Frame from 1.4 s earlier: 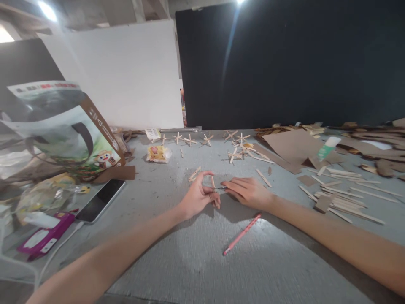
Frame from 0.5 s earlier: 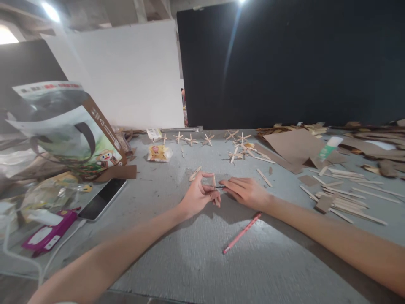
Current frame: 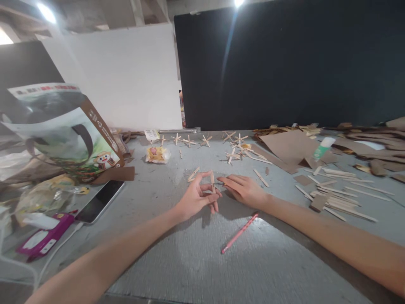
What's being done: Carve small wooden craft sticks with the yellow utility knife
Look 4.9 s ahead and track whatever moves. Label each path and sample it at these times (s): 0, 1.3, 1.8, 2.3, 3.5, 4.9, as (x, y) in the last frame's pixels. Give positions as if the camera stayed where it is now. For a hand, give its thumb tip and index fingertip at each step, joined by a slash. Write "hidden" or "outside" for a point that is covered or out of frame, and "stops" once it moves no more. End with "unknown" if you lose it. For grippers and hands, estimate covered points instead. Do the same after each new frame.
yellow and black utility knife: (221, 184) (225, 186) (223, 186) (222, 187) (231, 191) (238, 178)
small wooden craft stick: (213, 182) (215, 184) (214, 184) (215, 186) (213, 190) (217, 198)
left hand: (221, 194)/(213, 173) (224, 197)/(216, 173) (222, 199)/(217, 174) (216, 202)/(218, 175) (221, 200)/(217, 176) (220, 210)/(221, 190)
right hand: (226, 187)/(217, 182) (228, 188)/(219, 183) (228, 189)/(220, 184) (227, 189)/(219, 184) (223, 192)/(231, 201) (239, 183)/(236, 182)

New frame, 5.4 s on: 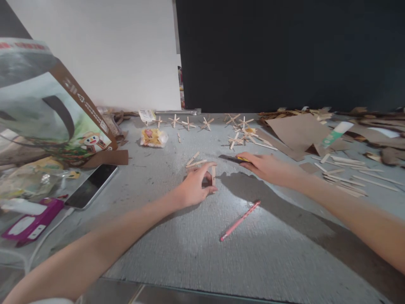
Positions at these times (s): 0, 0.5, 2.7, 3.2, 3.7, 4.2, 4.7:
yellow and black utility knife: (239, 159) hidden (246, 182) (246, 182) (246, 182) (246, 182) (236, 185)
small wooden craft stick: (213, 176) (202, 163) (221, 193) stops
left hand: (216, 190)/(218, 168) (208, 168)/(198, 151) (215, 191)/(211, 193) stops

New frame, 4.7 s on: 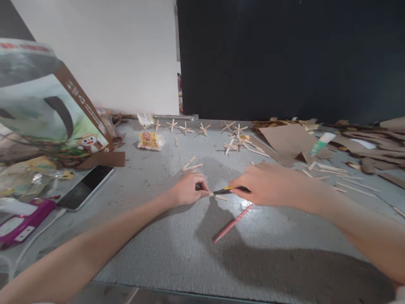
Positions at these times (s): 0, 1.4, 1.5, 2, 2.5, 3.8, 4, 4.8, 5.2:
yellow and black utility knife: (230, 189) (223, 183) (224, 182) (243, 166) (243, 180) (237, 186) (236, 186) (227, 191) (227, 191)
small wooden craft stick: (217, 198) (216, 196) (217, 196) (209, 169) (209, 168) (210, 170) (210, 172) stops
left hand: (211, 194)/(205, 196) (209, 193)/(204, 195) (209, 193)/(204, 195) (186, 158)/(187, 160) (205, 183)/(210, 165) (204, 190)/(213, 168) (208, 185)/(212, 166) (208, 180)/(208, 169) (209, 180)/(208, 170)
right hand: (236, 186)/(247, 198) (229, 184)/(244, 189) (235, 184)/(243, 188) (242, 173)/(239, 169) (243, 182)/(238, 180) (238, 190)/(232, 182) (237, 191)/(228, 182) (230, 198)/(217, 182) (229, 198)/(216, 183)

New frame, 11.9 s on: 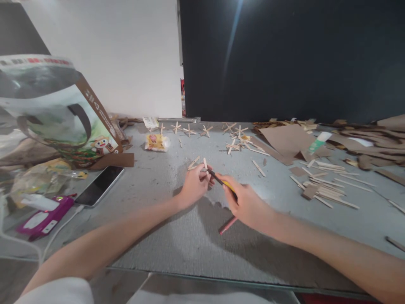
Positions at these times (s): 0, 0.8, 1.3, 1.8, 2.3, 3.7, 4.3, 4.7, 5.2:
yellow and black utility knife: (223, 182) (224, 176) (232, 175) (235, 177) (232, 178) (237, 179) (228, 172) (227, 178) (227, 181)
small wooden craft stick: (206, 167) (207, 169) (215, 173) (228, 185) (229, 185) (229, 185) (206, 160) (207, 164) (208, 167)
left hand: (215, 176)/(212, 173) (214, 176)/(212, 174) (218, 183)/(219, 172) (203, 180)/(211, 173) (204, 180)/(212, 175) (204, 180)/(213, 174) (204, 178)/(209, 158) (204, 183)/(212, 159) (205, 186)/(214, 163)
right hand: (226, 191)/(215, 179) (225, 183)/(214, 178) (235, 177)/(223, 178) (235, 179)/(235, 185) (237, 176)/(229, 181) (240, 181)/(232, 184) (229, 176)/(218, 165) (229, 182)/(219, 168) (228, 185)/(219, 173)

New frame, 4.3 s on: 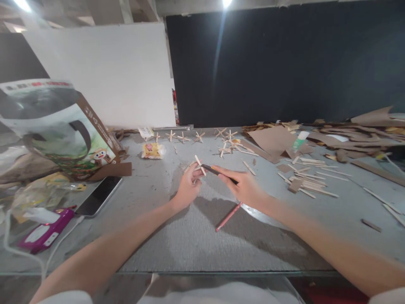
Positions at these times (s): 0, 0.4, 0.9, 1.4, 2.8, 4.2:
yellow and black utility knife: (220, 174) (219, 179) (220, 183) (219, 183) (220, 177) (215, 174)
right hand: (221, 177)/(211, 168) (221, 183)/(212, 171) (220, 186)/(212, 175) (219, 187)/(212, 176) (220, 179)/(211, 172) (215, 177)/(207, 169)

